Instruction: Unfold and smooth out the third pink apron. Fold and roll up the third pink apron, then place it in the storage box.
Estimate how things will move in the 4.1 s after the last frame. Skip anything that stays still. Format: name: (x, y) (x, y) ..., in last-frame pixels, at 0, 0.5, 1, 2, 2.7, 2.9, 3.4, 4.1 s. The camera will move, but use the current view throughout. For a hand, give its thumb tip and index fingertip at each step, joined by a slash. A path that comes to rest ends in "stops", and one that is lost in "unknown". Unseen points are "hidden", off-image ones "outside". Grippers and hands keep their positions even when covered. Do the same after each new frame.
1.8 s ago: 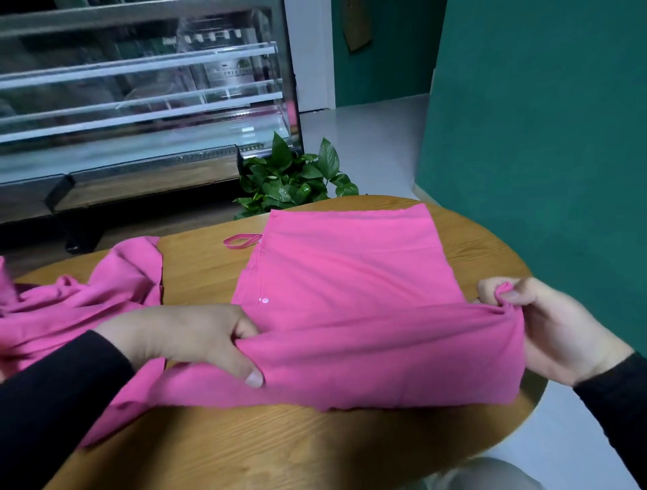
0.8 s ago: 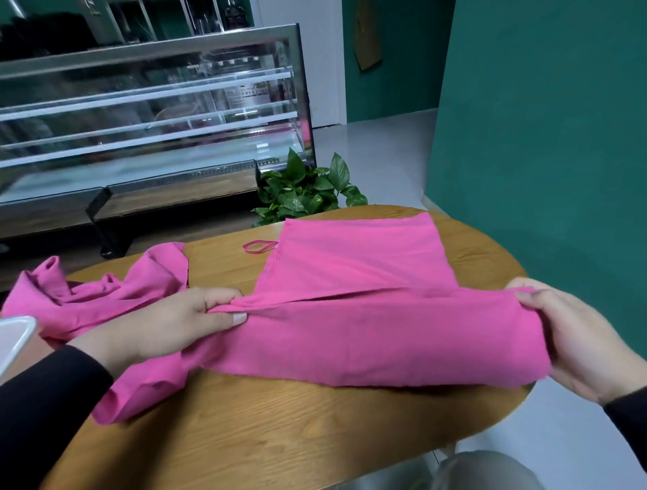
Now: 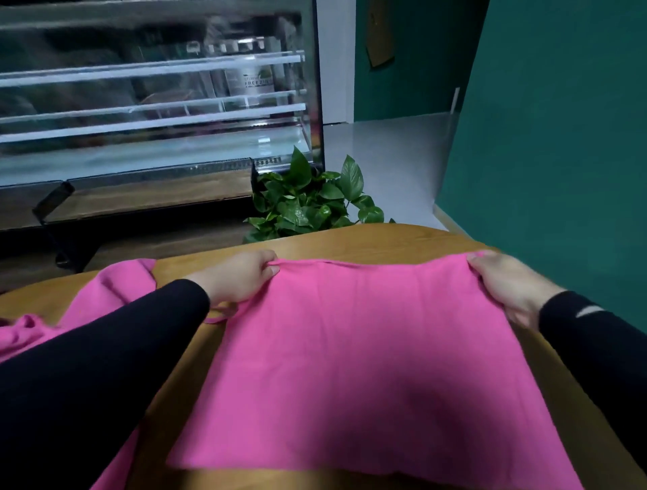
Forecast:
pink apron: (369, 364) (368, 361) (356, 360) (372, 421) (375, 397) (366, 376) (365, 360) (360, 347)
left hand: (277, 268)/(270, 278) (322, 294)/(326, 290) (297, 340)/(295, 305) outside/(222, 489) (205, 348)/(189, 376) (227, 325)/(222, 345) (296, 332)/(293, 314) (300, 302)/(291, 313)
right hand: (469, 259)/(461, 274) (414, 252)/(424, 227) (396, 354)/(397, 315) outside (523, 350)/(527, 383) (482, 326)/(480, 347) (448, 289)/(468, 303) (443, 285)/(457, 298)

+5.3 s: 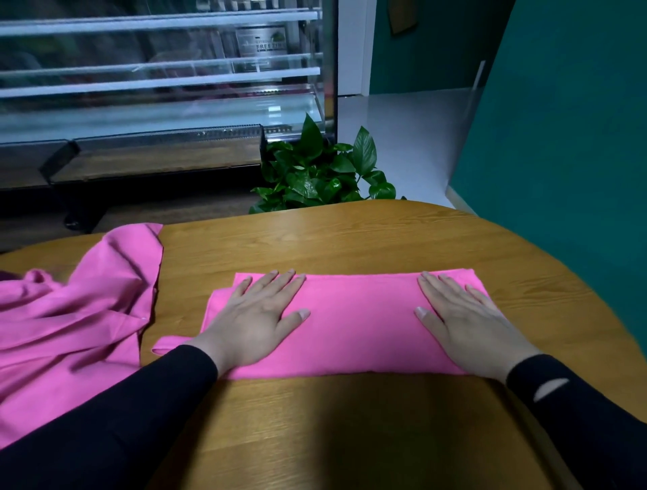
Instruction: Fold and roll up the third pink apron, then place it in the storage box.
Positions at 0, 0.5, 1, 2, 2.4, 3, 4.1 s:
pink apron: (356, 323) (367, 318) (319, 353) (295, 393) (292, 402) (297, 386) (286, 396)
left hand: (305, 309)/(302, 272) (316, 276)/(313, 240) (298, 398)/(299, 345) outside/(270, 478) outside (250, 486)/(257, 469) (237, 477)/(228, 475)
right hand: (420, 307)/(421, 272) (435, 345)/(429, 309) outside/(304, 478) outside/(347, 477) outside (352, 487)/(340, 468) (310, 469)/(321, 459)

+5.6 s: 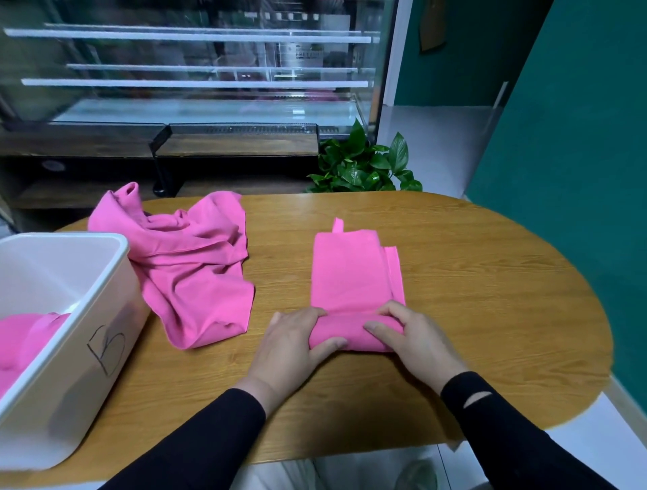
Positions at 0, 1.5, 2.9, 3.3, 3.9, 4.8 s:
pink apron: (355, 298) (349, 302) (344, 309) (346, 312) (344, 340) (338, 308)
left hand: (348, 337)/(328, 315) (351, 336)/(334, 314) (319, 287)/(320, 307) (333, 306)/(330, 317) (340, 354)/(326, 325) (338, 312)/(323, 290)
right hand: (365, 323)/(373, 326) (350, 309)/(361, 319) (362, 291)/(367, 318) (363, 303)/(364, 314) (356, 304)/(367, 332) (330, 326)/(341, 304)

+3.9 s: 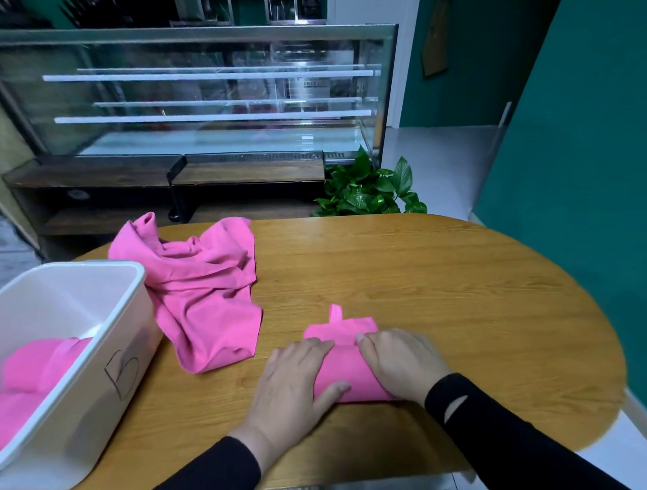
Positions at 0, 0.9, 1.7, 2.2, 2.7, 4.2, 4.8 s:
pink apron: (349, 364) (343, 333) (369, 327) (387, 343) (392, 350) (343, 369) (330, 374)
left hand: (345, 378)/(331, 349) (343, 336)/(328, 314) (381, 337)/(358, 289) (341, 327)/(343, 332) (362, 344)/(353, 349) (326, 387)/(329, 327) (305, 398)/(326, 331)
right hand: (360, 328)/(372, 356) (334, 350)/(346, 328) (349, 355)/(361, 291) (381, 318)/(391, 297) (376, 324)/(391, 306) (354, 408)/(353, 345) (330, 407)/(336, 336)

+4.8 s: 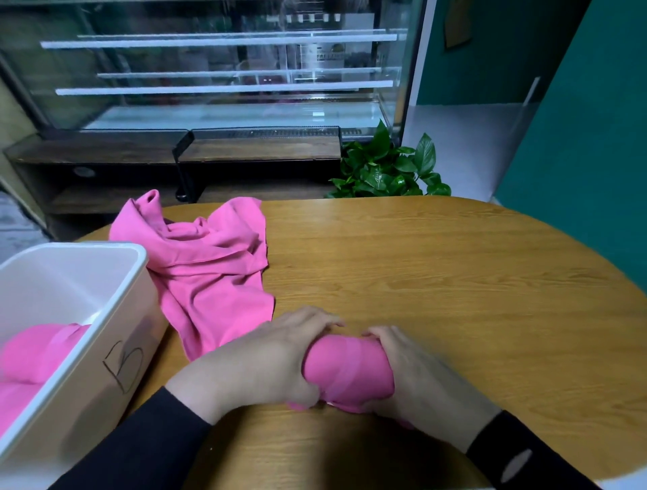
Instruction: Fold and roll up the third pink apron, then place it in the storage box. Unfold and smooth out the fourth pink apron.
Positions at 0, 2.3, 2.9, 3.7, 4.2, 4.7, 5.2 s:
pink apron: (349, 372) outside stops
pink apron: (205, 269) (147, 278) (209, 263) (344, 302) (352, 302) (359, 307) (332, 317)
left hand: (323, 400)/(346, 326) (220, 353)/(234, 338) (219, 343)/(202, 305) (310, 336)/(288, 285) (301, 323)/(290, 296) (281, 306)/(292, 317) (211, 241)/(253, 237)
right hand: (351, 412)/(356, 331) (147, 265)/(130, 267) (264, 330)/(263, 338) (417, 368)/(424, 318) (431, 348)/(419, 324) (471, 328)/(454, 308) (446, 312)/(441, 262)

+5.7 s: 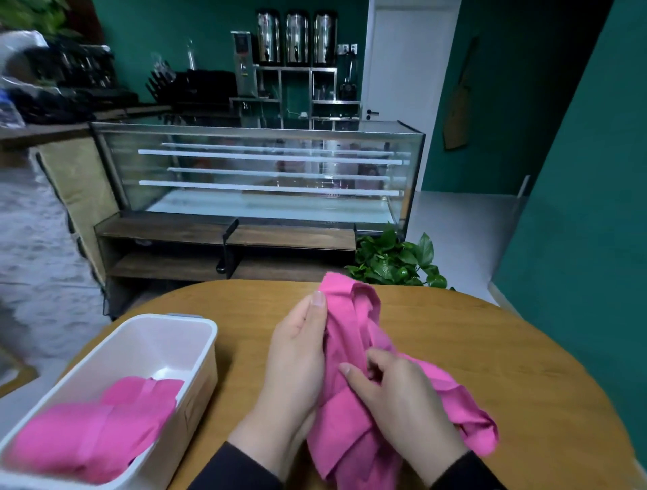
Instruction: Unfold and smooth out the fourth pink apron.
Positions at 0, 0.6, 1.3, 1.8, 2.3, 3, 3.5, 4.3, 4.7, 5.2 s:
pink apron: (362, 389) (393, 371) (408, 307) (432, 328) (389, 275) (391, 317) (378, 343) (396, 357) (392, 351) (397, 354)
left hand: (323, 288)/(343, 311) (387, 289)/(385, 281) (307, 190)/(309, 193) (260, 225)/(249, 245) (256, 163)/(261, 159) (241, 206)/(247, 219) (378, 236)/(360, 232) (385, 258)/(391, 216) (362, 243)/(366, 261) (395, 232)/(393, 236)
right hand: (339, 363)/(376, 385) (383, 261)/(383, 272) (496, 147)/(486, 171) (564, 181)/(553, 193) (584, 162)/(566, 164) (542, 211)/(546, 217) (365, 239)/(377, 250) (377, 261)/(368, 229) (394, 262)/(400, 191) (389, 248)/(389, 248)

